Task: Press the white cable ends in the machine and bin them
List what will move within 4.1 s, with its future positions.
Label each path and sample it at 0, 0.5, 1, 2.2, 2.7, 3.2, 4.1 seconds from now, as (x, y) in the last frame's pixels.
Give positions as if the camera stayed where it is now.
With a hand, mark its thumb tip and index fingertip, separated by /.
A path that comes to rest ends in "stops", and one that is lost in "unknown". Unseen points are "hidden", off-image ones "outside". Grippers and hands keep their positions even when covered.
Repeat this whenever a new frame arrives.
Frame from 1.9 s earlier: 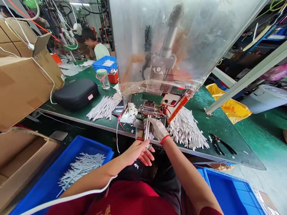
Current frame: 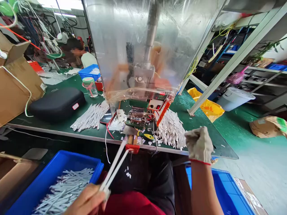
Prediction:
pair of white cables: hidden hidden hidden (148, 133) (142, 136) (134, 132) (134, 133)

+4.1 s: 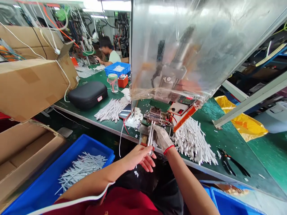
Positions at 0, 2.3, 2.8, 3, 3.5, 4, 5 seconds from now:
pair of white cables: hidden hidden hidden hidden (222, 135) (177, 134) (152, 133)
left hand: (153, 145)/(155, 158) (115, 117)/(112, 121) unknown

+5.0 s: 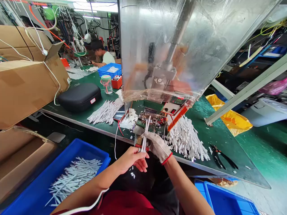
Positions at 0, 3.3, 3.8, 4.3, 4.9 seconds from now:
left hand: (148, 153)/(148, 159) (100, 121)/(100, 125) (120, 153)/(115, 158) (132, 164)/(127, 169) (162, 171)/(162, 169)
right hand: (144, 134)/(143, 138) (164, 164)/(162, 162) (203, 145)/(204, 143) unknown

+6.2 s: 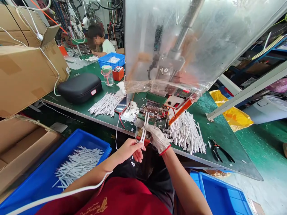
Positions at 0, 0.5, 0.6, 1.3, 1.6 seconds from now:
left hand: (145, 142)/(145, 150) (145, 139)/(143, 152) (144, 139)/(142, 152) (146, 136)/(147, 150) (145, 137)/(147, 150)
right hand: (144, 126)/(144, 130) (145, 125)/(143, 128) (144, 125)/(143, 128) (145, 116)/(144, 119) (145, 116)/(144, 119)

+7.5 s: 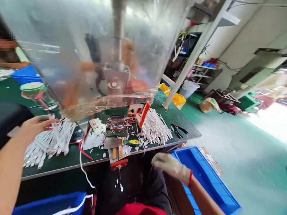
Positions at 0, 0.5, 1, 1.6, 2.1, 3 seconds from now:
single white cable: hidden (12, 116) outside (113, 180) (114, 183) (118, 185)
black and red cutting pliers: (178, 130) (173, 137) (167, 145) (132, 171) (132, 175) (134, 173)
left hand: (58, 115)/(54, 120) (6, 107)/(6, 108) (59, 191)/(64, 186) (117, 178)/(119, 171) (119, 180)/(121, 174) (123, 183)/(122, 170)

